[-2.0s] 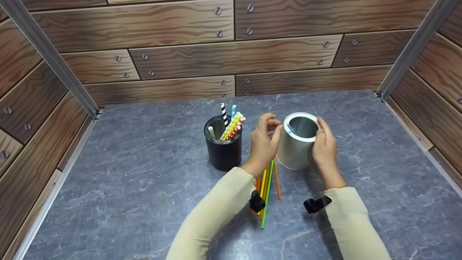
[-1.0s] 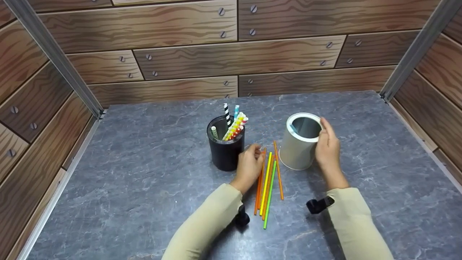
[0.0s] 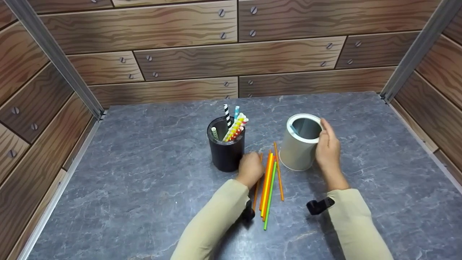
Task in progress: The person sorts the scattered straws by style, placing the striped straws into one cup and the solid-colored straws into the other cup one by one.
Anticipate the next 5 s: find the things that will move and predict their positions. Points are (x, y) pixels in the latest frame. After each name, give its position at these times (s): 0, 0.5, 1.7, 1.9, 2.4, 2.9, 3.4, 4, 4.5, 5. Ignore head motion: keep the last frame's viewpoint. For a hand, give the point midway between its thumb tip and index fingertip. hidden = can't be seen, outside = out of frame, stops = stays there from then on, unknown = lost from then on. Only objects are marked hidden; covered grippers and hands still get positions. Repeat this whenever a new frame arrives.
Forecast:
orange straw: (257, 186) (256, 186) (262, 180) (265, 175) (268, 158) (268, 143) (268, 123) (277, 124) (284, 128) (290, 130)
left hand: (266, 168) (267, 170) (269, 163) (270, 156) (268, 143) (265, 131) (261, 120) (274, 124) (282, 128) (286, 134)

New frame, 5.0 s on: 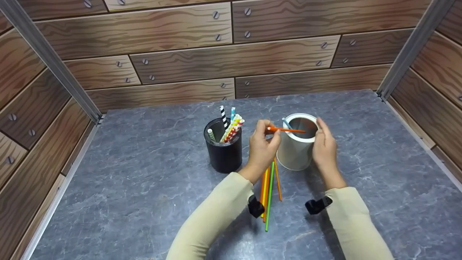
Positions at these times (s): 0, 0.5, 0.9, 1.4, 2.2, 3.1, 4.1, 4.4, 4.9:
orange straw: (263, 183) (263, 183) (263, 183) (263, 183) (264, 181) (262, 181) (267, 174) (268, 162) (267, 142)
left hand: (282, 134) (280, 137) (276, 144) (273, 159) (271, 171) (273, 172) (274, 164) (274, 153) (270, 134)

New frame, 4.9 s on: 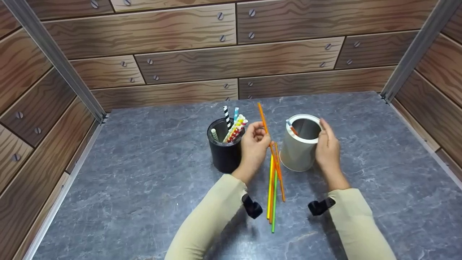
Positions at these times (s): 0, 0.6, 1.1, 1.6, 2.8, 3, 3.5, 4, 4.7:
orange straw: (270, 142) (276, 127) (277, 124) (278, 125) (312, 137) stops
left hand: (273, 135) (278, 125) (279, 125) (281, 127) (283, 137) (283, 142) (278, 154) (275, 167) (274, 172)

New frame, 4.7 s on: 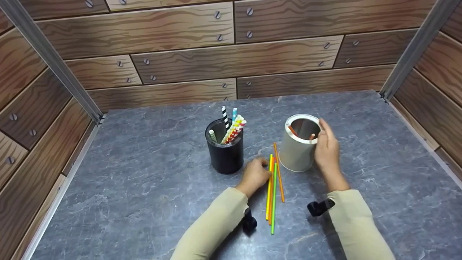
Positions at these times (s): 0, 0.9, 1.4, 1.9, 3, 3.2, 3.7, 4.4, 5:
yellow straw: (269, 187) (265, 188) (265, 188) (265, 187) (273, 150) (272, 145) (268, 128) (268, 124) (275, 128)
left hand: (273, 172) (275, 170) (272, 176) (272, 173) (270, 143) (269, 138) (265, 128) (267, 125) (270, 128)

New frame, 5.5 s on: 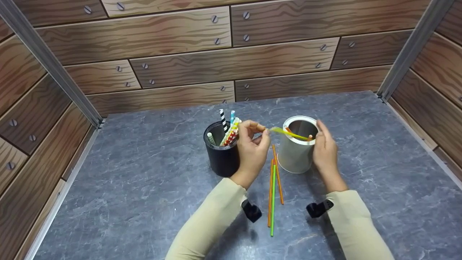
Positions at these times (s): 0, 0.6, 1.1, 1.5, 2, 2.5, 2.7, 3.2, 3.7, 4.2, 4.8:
yellow straw: (290, 134) (313, 138) stops
orange straw: (271, 193) (271, 193) (271, 193) (271, 193) (270, 193) (268, 192) (267, 191) (267, 194) (267, 193) (268, 186) (272, 162)
left hand: (268, 133) (269, 138) (271, 152) (271, 164) (275, 177) (275, 177) (274, 177) (276, 179) (273, 179) (272, 171) (271, 152)

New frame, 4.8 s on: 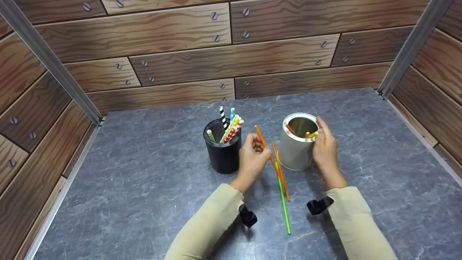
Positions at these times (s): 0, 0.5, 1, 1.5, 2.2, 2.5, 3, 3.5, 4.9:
orange straw: (271, 160) (272, 136) (269, 128) (270, 126) (311, 136) stops
green straw: (283, 198) (283, 198) (283, 198) (283, 198) (283, 198) (283, 198) (283, 198) (285, 196) (274, 192)
left hand: (271, 150) (269, 135) (265, 129) (268, 128) (272, 137) (275, 153) (282, 179) stops

